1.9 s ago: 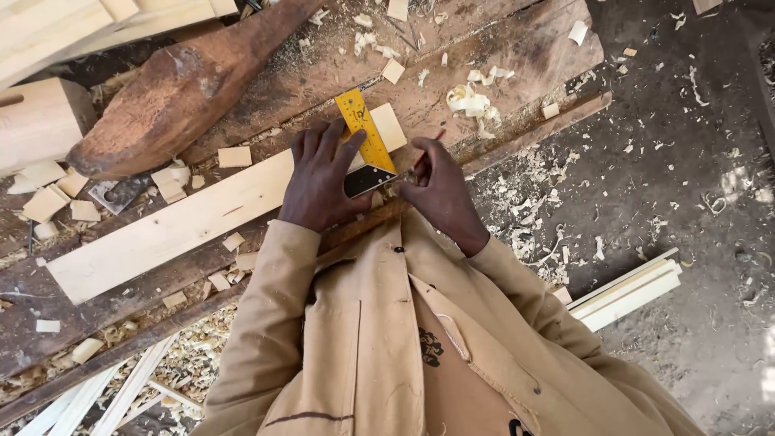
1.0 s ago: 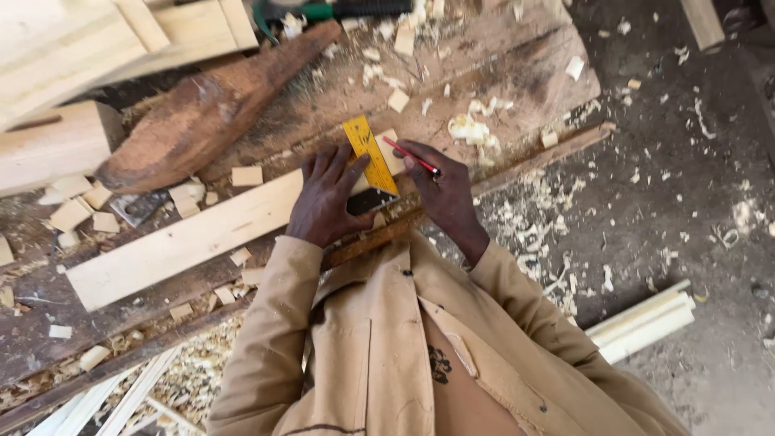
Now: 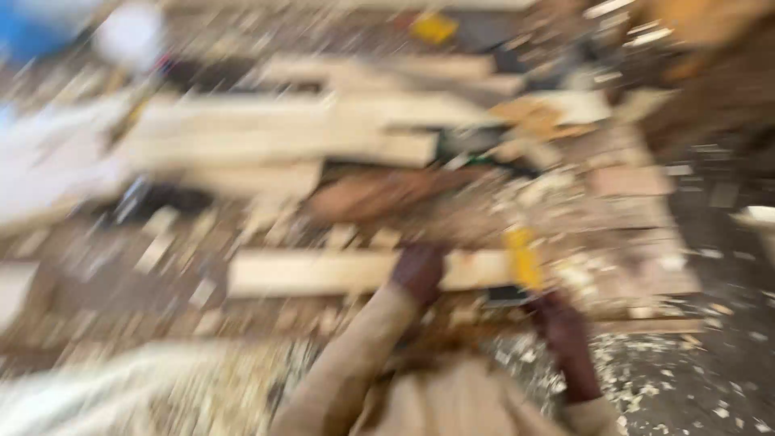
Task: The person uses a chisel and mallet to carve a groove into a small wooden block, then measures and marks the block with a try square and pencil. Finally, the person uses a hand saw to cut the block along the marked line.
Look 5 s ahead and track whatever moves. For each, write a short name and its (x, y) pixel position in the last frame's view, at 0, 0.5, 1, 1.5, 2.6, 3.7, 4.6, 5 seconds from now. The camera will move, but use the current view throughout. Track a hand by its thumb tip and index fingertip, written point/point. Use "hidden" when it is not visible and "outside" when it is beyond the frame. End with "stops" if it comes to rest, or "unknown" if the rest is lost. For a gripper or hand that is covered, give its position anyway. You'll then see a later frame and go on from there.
pale wooden plank: (369, 271) (360, 286) (369, 289) (376, 270) (397, 245) (373, 262) (213, 185) (297, 273)
yellow and black try square: (522, 269) (550, 284) (529, 291) (488, 252) (489, 240) (490, 244) (543, 265) (537, 280)
red pencil: (538, 325) (545, 323) (551, 322) (510, 278) (535, 250) (540, 297) (552, 325) (556, 317)
left hand: (432, 282)/(443, 255) (439, 283)/(444, 264) (448, 292)/(449, 278) (487, 295)/(492, 252) (491, 272)/(493, 241) (493, 286)/(494, 246) (221, 172)/(197, 158) (260, 264)/(210, 284)
right hand: (539, 296)/(531, 307) (564, 313)/(562, 316) (542, 321)/(532, 324) (495, 279)/(492, 292) (539, 250)/(526, 249) (520, 289)/(518, 287) (550, 292)/(534, 295) (546, 308)/(528, 320)

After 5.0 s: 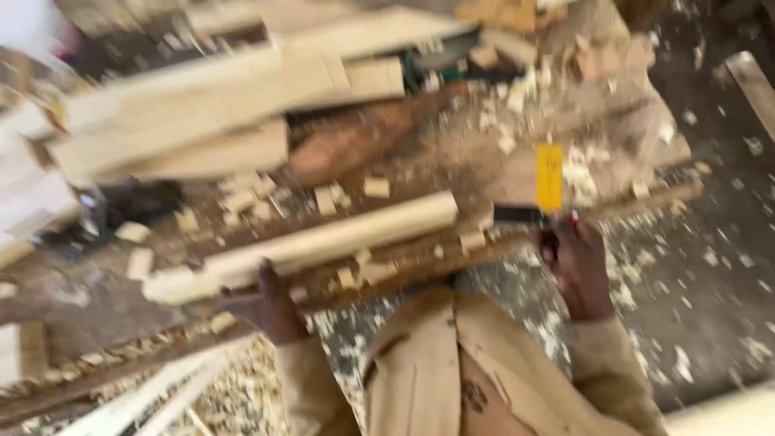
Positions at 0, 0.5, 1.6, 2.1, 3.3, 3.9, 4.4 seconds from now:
pale wooden plank: (303, 248) (305, 231) (388, 219) (379, 224) (335, 197) (367, 197) (374, 195)
yellow and black try square: (547, 189) (529, 210) (487, 178) (488, 176) (552, 158) (478, 161) (484, 161)
red pencil: (574, 220) (552, 242) (564, 175) (526, 172) (579, 181) (523, 190) (568, 182)
left hand: (262, 250)/(218, 284) (394, 226)/(387, 190) (500, 218)/(485, 167) (503, 216)/(486, 165) (424, 195)/(419, 170) (479, 208)/(482, 162) (482, 204)/(487, 159)
right hand: (561, 214)/(546, 230) (537, 233)/(525, 237) (578, 151)/(537, 170) (514, 168)/(508, 157) (566, 185)/(564, 200) (496, 186)/(499, 200) (552, 165)/(537, 165)

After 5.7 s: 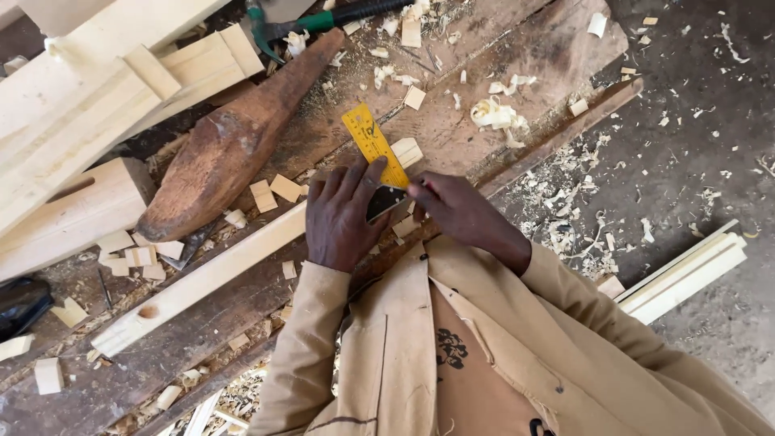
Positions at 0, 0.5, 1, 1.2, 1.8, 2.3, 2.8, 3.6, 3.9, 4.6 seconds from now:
pale wooden plank: (258, 246) (278, 261) (288, 257) (289, 257) (291, 258) (279, 266) (276, 271) (271, 286) (306, 270) (379, 168)
yellow and black try square: (378, 155) (393, 189) (391, 192) (391, 185) (390, 183) (394, 180) (403, 176) (280, 38) stops
red pencil: (426, 185) (465, 204) (465, 187) (464, 190) (445, 179) (411, 173) (445, 186) (252, 92) stops
left hand: (391, 208)/(385, 156) (398, 234)/(389, 180) (432, 234)/(414, 207) (418, 230)/(395, 186) (412, 234)/(400, 188) (409, 235)/(397, 188) (414, 237)/(392, 190) (360, 257)/(324, 232) (392, 228)/(364, 206) (461, 99)/(414, 89)
right hand: (412, 189)/(412, 206) (470, 162)/(449, 193) (464, 174)/(452, 182) (462, 183)/(452, 184) (463, 191)/(447, 179) (431, 207)/(407, 182) (415, 219)/(425, 223) (387, 121)/(375, 98) (588, 87)/(615, 61) outside

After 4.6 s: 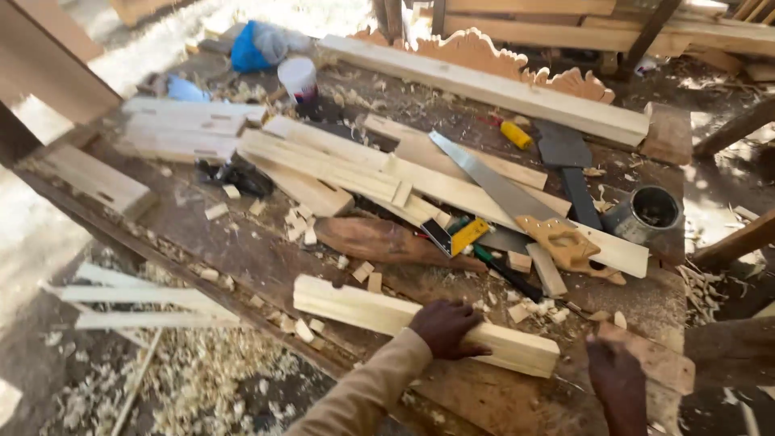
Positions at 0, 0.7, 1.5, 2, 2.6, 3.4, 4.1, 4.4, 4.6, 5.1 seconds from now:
pale wooden plank: (418, 325) (464, 311) (519, 359) (614, 387) (594, 376) (599, 384) (612, 393) (600, 386) (603, 384) (609, 391)
hand saw with wooden handle: (509, 200) (503, 196) outside outside outside outside outside outside outside outside
left hand: (491, 353)/(479, 322) (544, 351)/(554, 304) outside/(631, 380) outside/(746, 428) outside/(727, 398) outside/(749, 428) outside/(764, 434) outside/(752, 425) outside/(751, 422) outside/(718, 418)
right hand: (589, 329)/(592, 341) (573, 261)/(553, 237) outside outside outside outside outside outside outside outside

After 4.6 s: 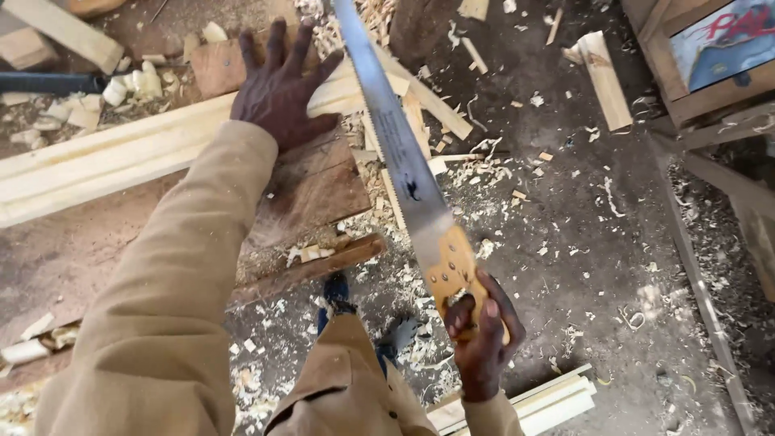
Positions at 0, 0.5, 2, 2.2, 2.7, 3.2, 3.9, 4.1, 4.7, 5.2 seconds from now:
pale wooden plank: (188, 136) (189, 140) (184, 149) (159, 147) (182, 139) (173, 142) (162, 147) (151, 153) (169, 152) (154, 150)
hand saw with wooden handle: (412, 188) (417, 195) (393, 149) (399, 182) (416, 210) (407, 207) (370, 112) (388, 166) (413, 221) (393, 182)
left hand: (340, 119)/(340, 48) (343, 87)/(307, 71) (318, 135)/(277, 33) (307, 135)/(270, 33) (309, 132)/(269, 32) unknown
right hand: (483, 308)/(475, 286) (492, 324)/(483, 302) (460, 248)/(452, 217) (476, 300)/(465, 269) (491, 326)/(479, 295) (485, 330)/(477, 300) (441, 214)/(425, 193) (460, 279)/(451, 251) (471, 341)/(469, 308) (446, 301)/(451, 280)

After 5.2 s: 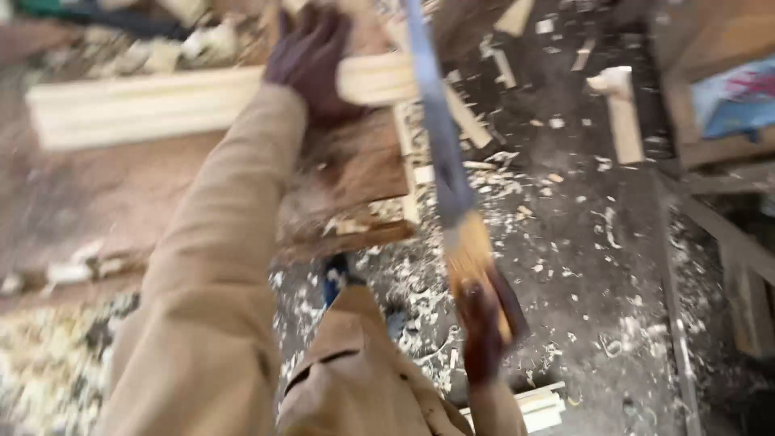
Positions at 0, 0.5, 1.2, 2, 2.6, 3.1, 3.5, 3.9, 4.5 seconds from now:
pale wooden plank: (230, 99) (251, 90) (236, 99) (233, 92) (224, 106) (252, 161) (241, 99) (261, 106) (251, 103)
hand saw with wooden handle: (448, 170) (456, 127) (454, 232) (454, 197) (506, 65) (526, 167) (469, 180) (460, 188) (459, 194)
left hand: (370, 107)/(348, 18) (381, 109)/(358, 16) (364, 112)/(347, 12) (368, 110)/(349, 8) (386, 109)/(351, 78) (363, 170)/(362, 128) (381, 114)/(387, 46) (400, 107)/(423, 51) (403, 108)/(423, 52)
right hand: (481, 286)/(486, 267) (484, 249)/(481, 228) (485, 351)/(489, 332) (479, 307)/(486, 300) (546, 163)/(542, 135) (568, 274)/(565, 246) (517, 302)/(509, 273) (509, 307)/(496, 279) (514, 310)/(498, 286)

